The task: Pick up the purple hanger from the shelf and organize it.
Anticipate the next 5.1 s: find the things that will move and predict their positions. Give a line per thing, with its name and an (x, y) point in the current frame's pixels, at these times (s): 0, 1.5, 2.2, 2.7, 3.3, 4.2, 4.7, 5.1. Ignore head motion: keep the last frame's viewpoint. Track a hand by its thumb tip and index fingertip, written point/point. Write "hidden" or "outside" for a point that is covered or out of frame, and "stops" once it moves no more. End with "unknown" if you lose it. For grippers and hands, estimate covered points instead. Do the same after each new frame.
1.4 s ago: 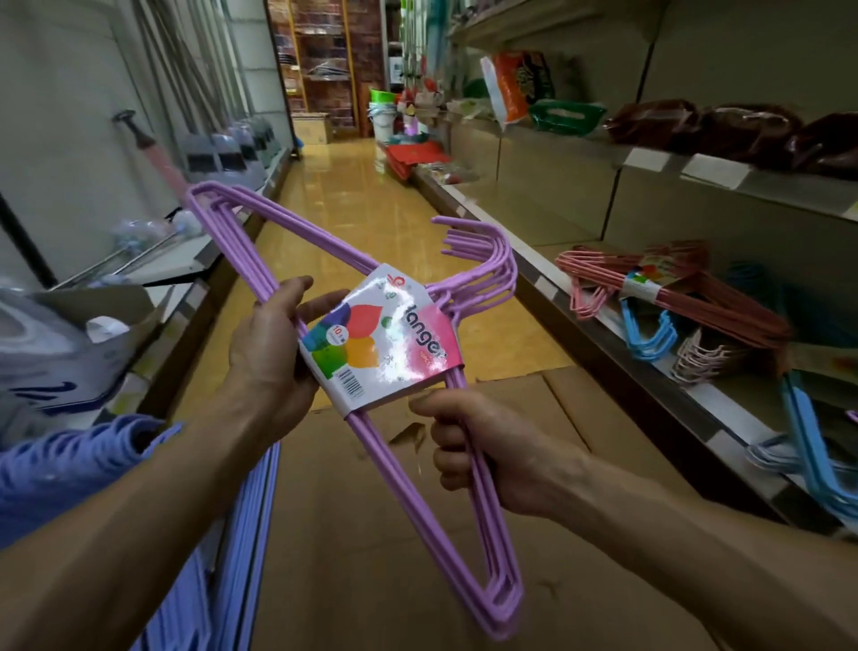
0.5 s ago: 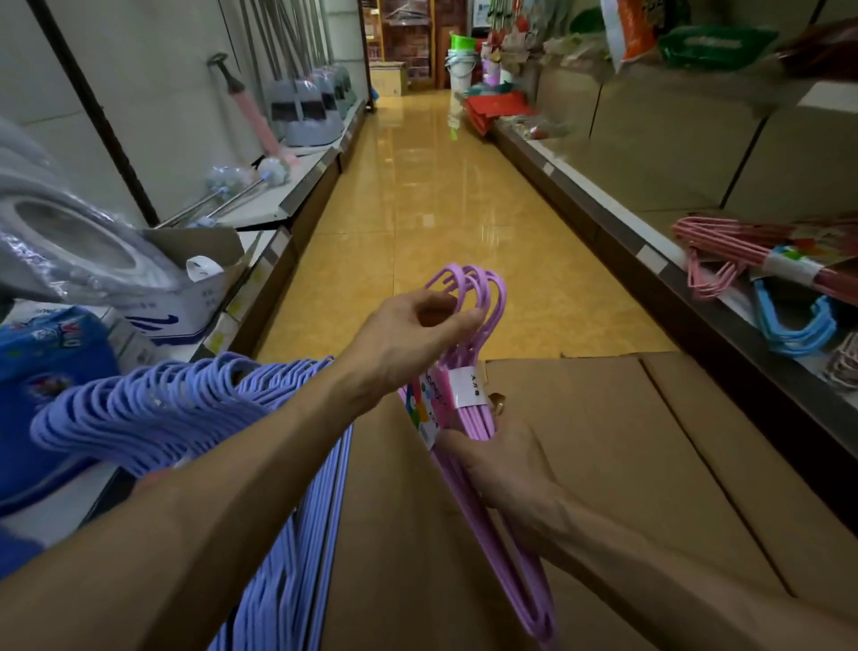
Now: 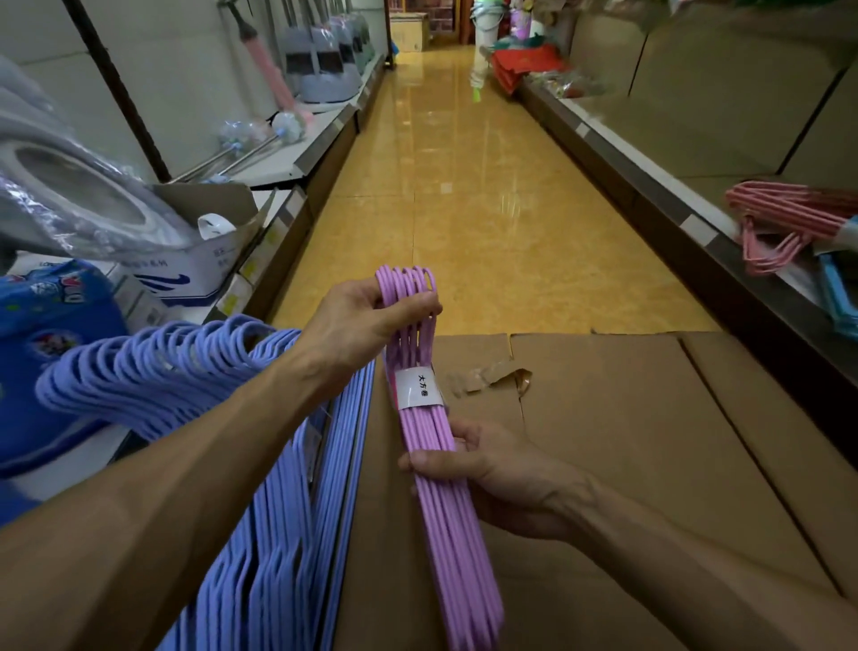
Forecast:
purple hanger bundle: (422, 409) (369, 455) stops
left hand: (434, 300)/(436, 306) (380, 325)/(383, 314) outside outside outside outside unknown
right hand: (406, 465)/(398, 445) (393, 519)/(395, 506) outside outside outside outside outside (816, 435)/(819, 451)

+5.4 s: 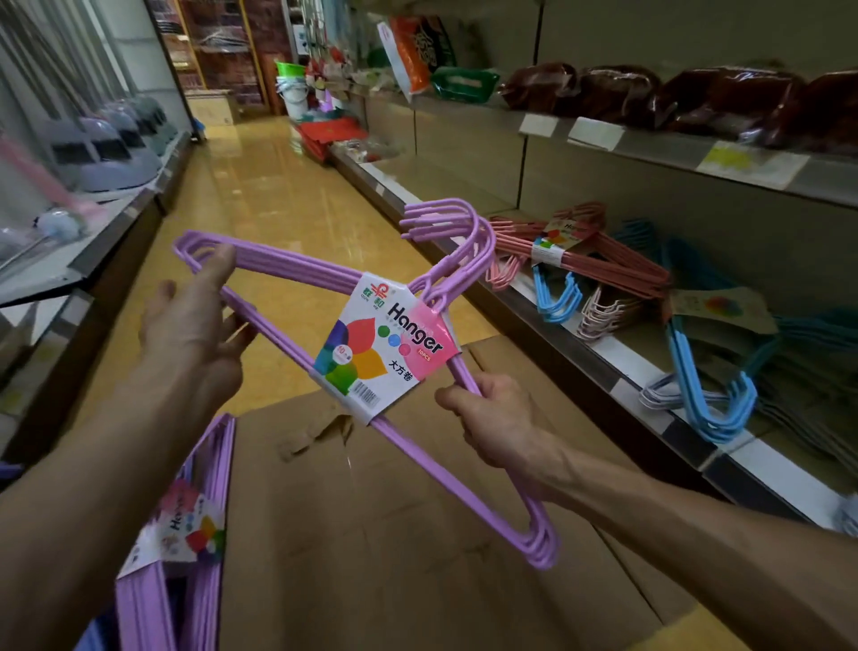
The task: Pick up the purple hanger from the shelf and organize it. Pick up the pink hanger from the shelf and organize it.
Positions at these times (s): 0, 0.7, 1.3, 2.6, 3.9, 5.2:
purple hanger bundle: (385, 345) (337, 407) (297, 426) (181, 537) (211, 437) (211, 437)
left hand: (233, 239)/(205, 260) (414, 293)/(391, 293) (301, 313)/(304, 301) (142, 436)/(133, 431) (262, 313)/(277, 299) (536, 285)/(543, 277)
right hand: (435, 393)/(455, 410) (359, 420)/(387, 439) (279, 495)/(273, 466) (186, 608)/(181, 573) (377, 443)/(384, 433) (597, 291)/(619, 245)

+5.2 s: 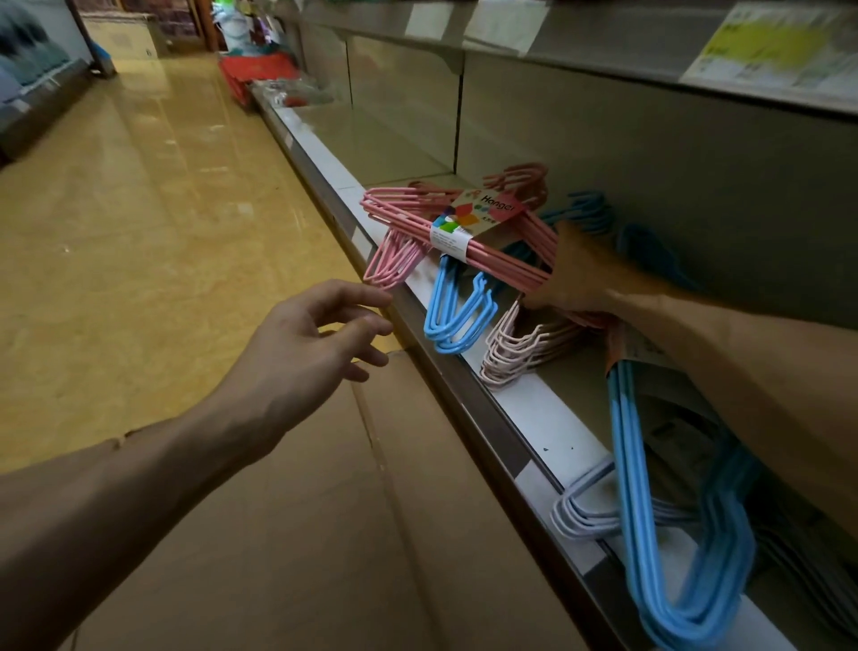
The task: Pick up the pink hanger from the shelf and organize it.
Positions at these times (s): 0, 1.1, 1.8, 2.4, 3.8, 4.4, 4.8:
pink hanger bundle: (469, 228) outside hidden outside outside outside outside
left hand: (376, 312)/(393, 295) outside outside outside outside outside outside
right hand: (516, 305)/(555, 233) (103, 490)/(159, 281) unknown

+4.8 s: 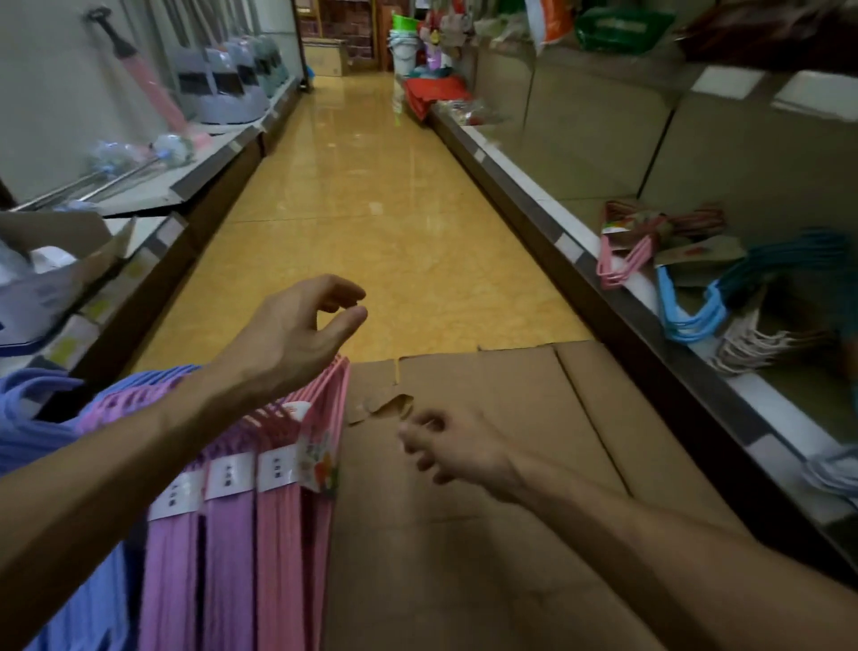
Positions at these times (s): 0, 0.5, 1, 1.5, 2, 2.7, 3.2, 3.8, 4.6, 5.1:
pink hanger bundle: (633, 235) (633, 235) (631, 239) (647, 229) (652, 191) (476, 138) (391, 162) (445, 251) (397, 385) (412, 357)
left hand: (365, 305)/(365, 290) (578, 230)/(587, 216) (605, 246)/(606, 232) (625, 244)/(631, 232) (628, 233)/(634, 220) (473, 142)/(441, 189) (321, 130)/(387, 147) (384, 185)/(403, 239) (510, 246)/(466, 251) (437, 211)/(451, 196)
right hand: (395, 421)/(399, 434) (602, 291)/(597, 303) (619, 251)/(615, 265) (644, 262)/(647, 253) (678, 264)/(668, 264) (655, 275)/(605, 259) (579, 376)/(534, 354) (498, 326)/(506, 313) (416, 417)/(428, 430) (403, 468)/(363, 434)

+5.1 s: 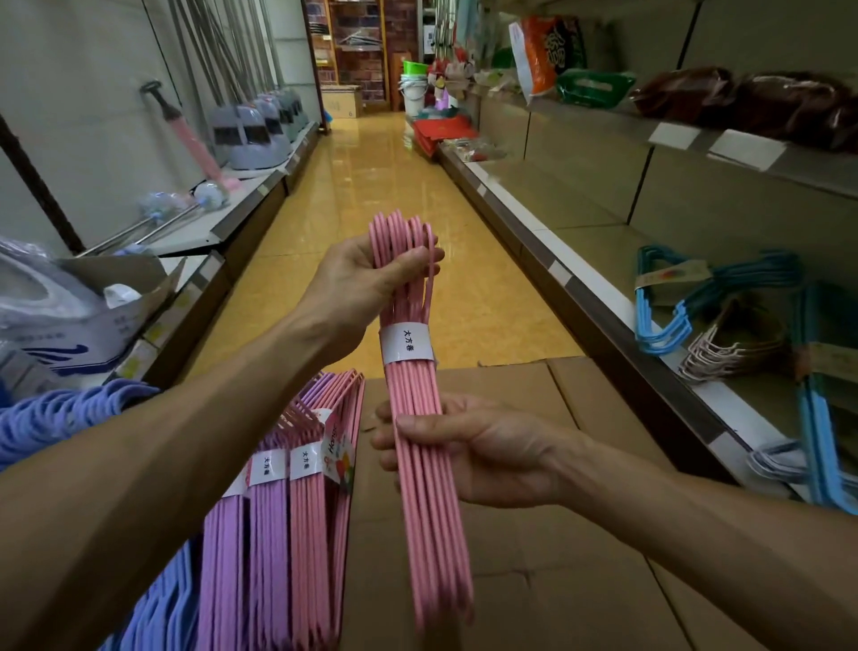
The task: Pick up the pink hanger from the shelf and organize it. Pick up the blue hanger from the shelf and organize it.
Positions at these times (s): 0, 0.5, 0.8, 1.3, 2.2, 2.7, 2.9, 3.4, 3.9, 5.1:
pink hanger bundle: (410, 365) (410, 401) (376, 424) (341, 470) stops
blue hanger bundle: (824, 365) (824, 365) (824, 365) (824, 365) (824, 365) (824, 365) (824, 365) (824, 365) outside (691, 346)
left hand: (422, 258)/(433, 247) (400, 292)/(384, 294) (353, 354)/(370, 298) (319, 383)/(330, 359) (400, 331)/(423, 303) (541, 335)/(564, 311) (599, 345)/(623, 318) (769, 436)/(799, 417) outside (645, 368)/(639, 365)
right hand: (395, 429)/(370, 411) (391, 463)/(381, 443) (359, 483)/(352, 465) (327, 528)/(325, 514) (456, 489)/(463, 488) (658, 438)/(648, 438) (821, 414)/(812, 418) outside outside (758, 442)/(762, 444)

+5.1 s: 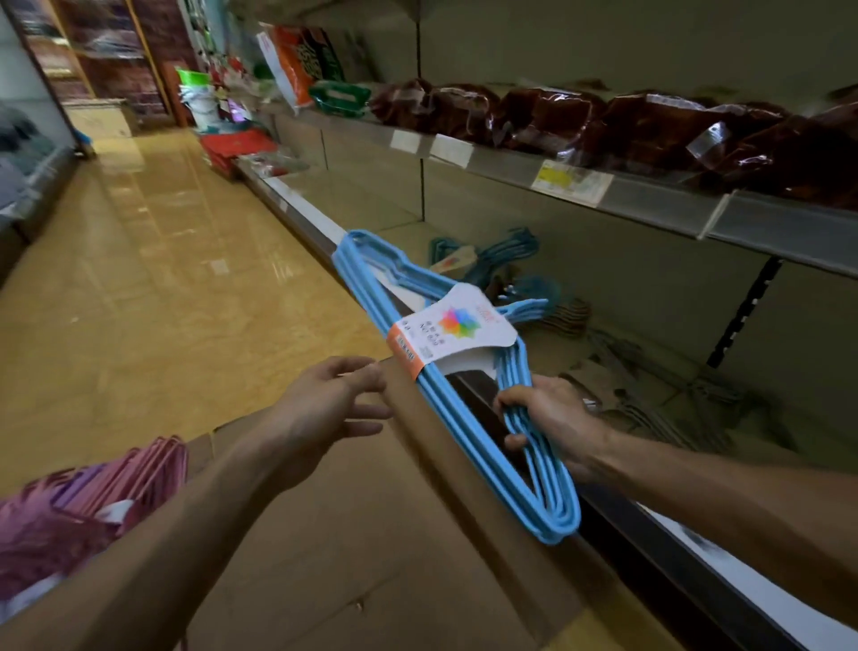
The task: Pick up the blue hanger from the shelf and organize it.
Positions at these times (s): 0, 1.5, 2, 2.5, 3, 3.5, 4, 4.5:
blue hanger bundle: (453, 329) (176, 435) (188, 460) (152, 490) (155, 521) (129, 545) (121, 558) (156, 535)
left hand: (382, 372)/(382, 368) (73, 392)/(77, 398) (174, 308)/(184, 307) (135, 298)/(151, 300) (115, 364)/(128, 372) (104, 413)/(95, 403) (86, 440)/(77, 425) (164, 419)/(159, 391)
right hand: (499, 402)/(501, 404) (227, 498)/(269, 494) (189, 504)/(214, 498) (125, 558)/(183, 543) (166, 586)/(169, 547) (134, 607)/(143, 568) (130, 625)/(151, 591) (340, 441)/(340, 444)

